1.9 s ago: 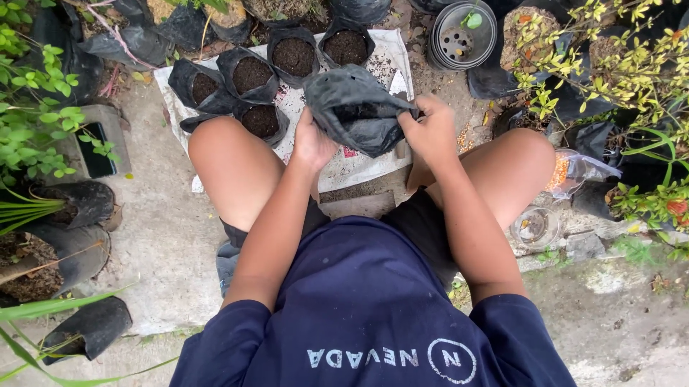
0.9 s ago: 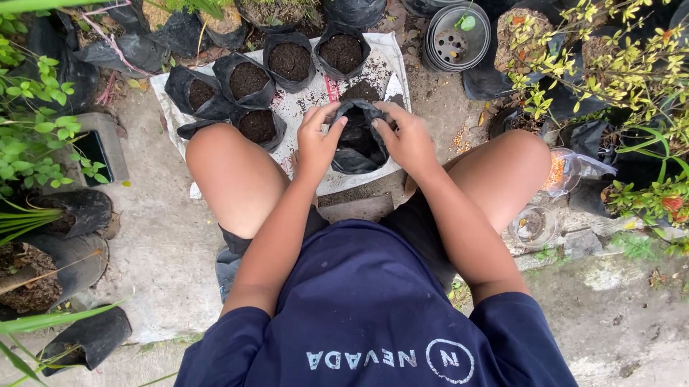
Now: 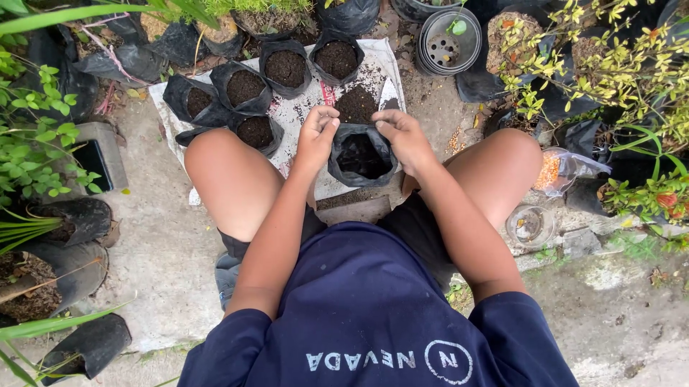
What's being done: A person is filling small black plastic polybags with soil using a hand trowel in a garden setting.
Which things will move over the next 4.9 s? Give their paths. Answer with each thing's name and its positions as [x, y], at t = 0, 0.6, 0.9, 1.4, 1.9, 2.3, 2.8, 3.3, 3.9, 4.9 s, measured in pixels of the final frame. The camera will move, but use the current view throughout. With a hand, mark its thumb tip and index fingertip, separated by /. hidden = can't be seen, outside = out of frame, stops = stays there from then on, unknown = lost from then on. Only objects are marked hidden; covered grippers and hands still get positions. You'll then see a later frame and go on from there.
black plastic polybag: [362, 155] [350, 143] [348, 144] [346, 133] [350, 117] [349, 110] [335, 104] [336, 109] [333, 112] [320, 113]
left hand: [333, 118]/[336, 111] [321, 118]/[332, 114] [312, 114]/[326, 113] [304, 120]/[316, 123] [352, 140]/[355, 140] [325, 112]/[328, 121] [312, 110]/[316, 122] [299, 106]/[302, 116] [328, 110]/[333, 113] [295, 104]/[301, 109]
right hand: [379, 124]/[374, 115] [363, 140]/[370, 124] [373, 129]/[369, 125] [365, 141]/[370, 119] [378, 113]/[372, 115] [378, 116]/[370, 123] [368, 138]/[372, 130] [373, 124]/[374, 113] [371, 137]/[367, 114] [362, 132]/[369, 118]

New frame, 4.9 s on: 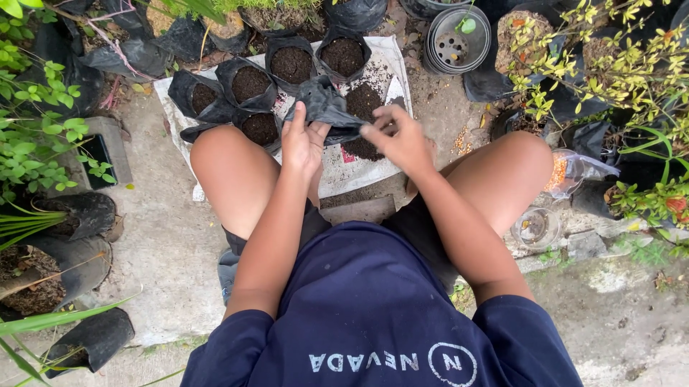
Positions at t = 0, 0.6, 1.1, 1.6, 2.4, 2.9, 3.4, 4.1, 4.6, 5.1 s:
black plastic polybag: [325, 109] [342, 111] [338, 107] [332, 119] [336, 122] [340, 126] stops
left hand: [300, 100]/[306, 104] [307, 97]/[316, 106] [337, 110]/[343, 119] [326, 108]/[336, 120] [321, 101]/[331, 122] [334, 121]/[335, 133] [350, 123]/[352, 134] [334, 117]/[334, 125] [343, 131]/[341, 136] [355, 138]/[351, 144]
right hand: [368, 128]/[375, 115] [377, 127]/[370, 121] [362, 139]/[361, 120] [361, 133]/[364, 133] [365, 133]/[361, 125] [372, 137]/[368, 133] [359, 138]/[362, 135] [363, 148]/[359, 127] [358, 142]/[360, 143] [355, 141]/[360, 141]

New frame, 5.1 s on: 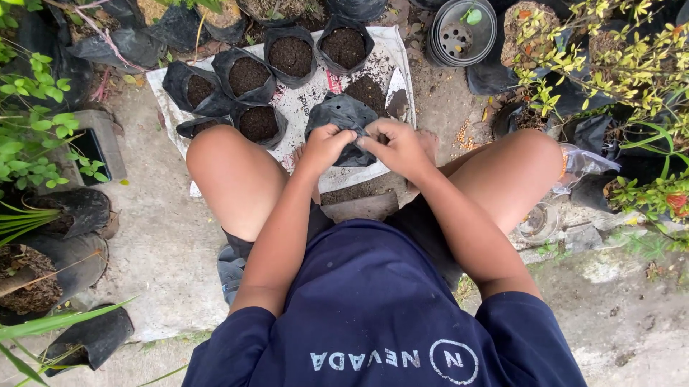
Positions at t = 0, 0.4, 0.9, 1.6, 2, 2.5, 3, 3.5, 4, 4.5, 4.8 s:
black plastic polybag: [342, 126] [342, 127] [339, 128] [348, 126] [347, 126] [349, 130] [325, 120] [339, 117] [335, 123] [340, 116] [335, 122]
left hand: [358, 137]/[354, 142] [351, 111]/[353, 121] [319, 95]/[323, 112] [359, 115]/[360, 129] [356, 131]/[357, 143] [349, 120]/[348, 135] [325, 102]/[329, 113] [354, 123]/[349, 131] [347, 118]/[347, 133] [338, 112]/[339, 123] [350, 119]/[350, 129]
right hand: [359, 140]/[365, 140] [366, 128]/[366, 121] [361, 143]/[363, 140] [373, 121]/[367, 130] [367, 125]/[366, 132] [364, 125]/[362, 126] [360, 136]/[362, 129] [363, 127]/[361, 132] [358, 138]/[362, 142] [360, 131]/[363, 135] [360, 132]/[360, 130]

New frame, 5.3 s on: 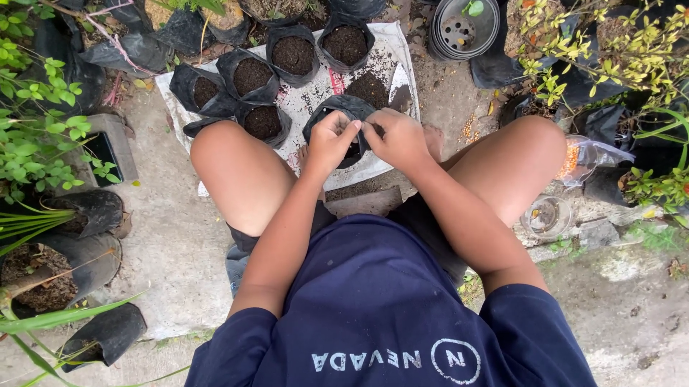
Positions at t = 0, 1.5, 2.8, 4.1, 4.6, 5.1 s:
black plastic polybag: [340, 127] [350, 129] [355, 111] [366, 46] [376, 45] [376, 46]
left hand: [355, 122]/[353, 131] [348, 119]/[351, 126] [314, 128]/[329, 99] [338, 37]/[326, 30] [335, 24]/[330, 39] [354, 25]/[348, 46]
right hand: [366, 123]/[368, 125] [368, 106]/[363, 106] [389, 118]/[388, 107] [404, 59]/[418, 57] [415, 51]/[431, 31] [405, 50]/[410, 22]

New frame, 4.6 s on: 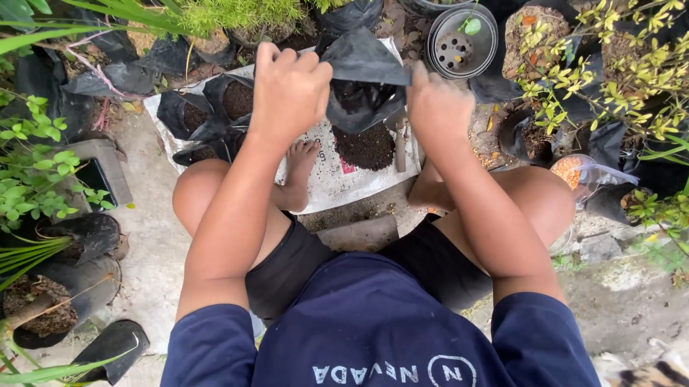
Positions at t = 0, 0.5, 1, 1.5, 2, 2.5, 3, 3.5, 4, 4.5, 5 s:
black plastic polybag: [364, 84] [363, 88] [365, 97] [356, 106] [358, 106] [352, 91] [356, 116] [350, 97] [347, 87] [354, 93] [355, 90]
left hand: [318, 71]/[314, 87] [338, 74]/[333, 95] [329, 78]/[331, 91] [343, 83]/[333, 87] [320, 73]/[327, 71] [303, 68]/[324, 72] [346, 88]/[346, 97] [332, 73]/[332, 92] [313, 68]/[317, 81] [340, 83]/[338, 79] [304, 58]/[308, 51]
right hand: [406, 85]/[423, 62] [395, 87]/[399, 59] [404, 81]/[407, 78] [372, 87]/[379, 81] [387, 73]/[388, 63] [395, 71]/[388, 65] [379, 93]/[377, 99] [383, 88]/[383, 84] [377, 92]/[390, 82] [394, 76]/[388, 79] [401, 75]/[403, 75]

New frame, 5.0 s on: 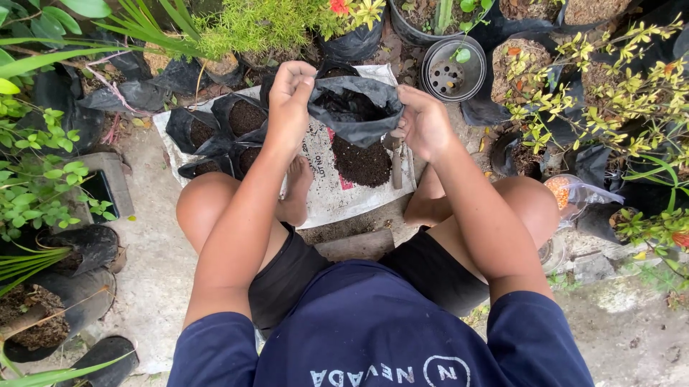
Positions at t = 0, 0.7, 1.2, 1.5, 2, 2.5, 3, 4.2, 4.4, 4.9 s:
black plastic polybag: [355, 109] [357, 108] [347, 101] [344, 88] [355, 98] [361, 134] [352, 106] [356, 119] [356, 119] [350, 121]
left hand: [308, 79]/[313, 73] [339, 124]/[327, 92] [338, 115]/[318, 99] [342, 114]/[332, 103] [345, 130]/[328, 67] [345, 110]/[341, 108] [314, 91]/[311, 100] [337, 104]/[333, 121] [329, 101]/[325, 112] [314, 100]/[312, 118]
right hand: [397, 97]/[399, 97] [395, 108]/[395, 99] [379, 105]/[387, 96] [384, 100]/[385, 108] [389, 99]/[392, 95] [388, 95]/[382, 93] [385, 108]/[394, 95] [373, 115]/[391, 94] [386, 101]/[382, 101] [381, 104]/[384, 99]

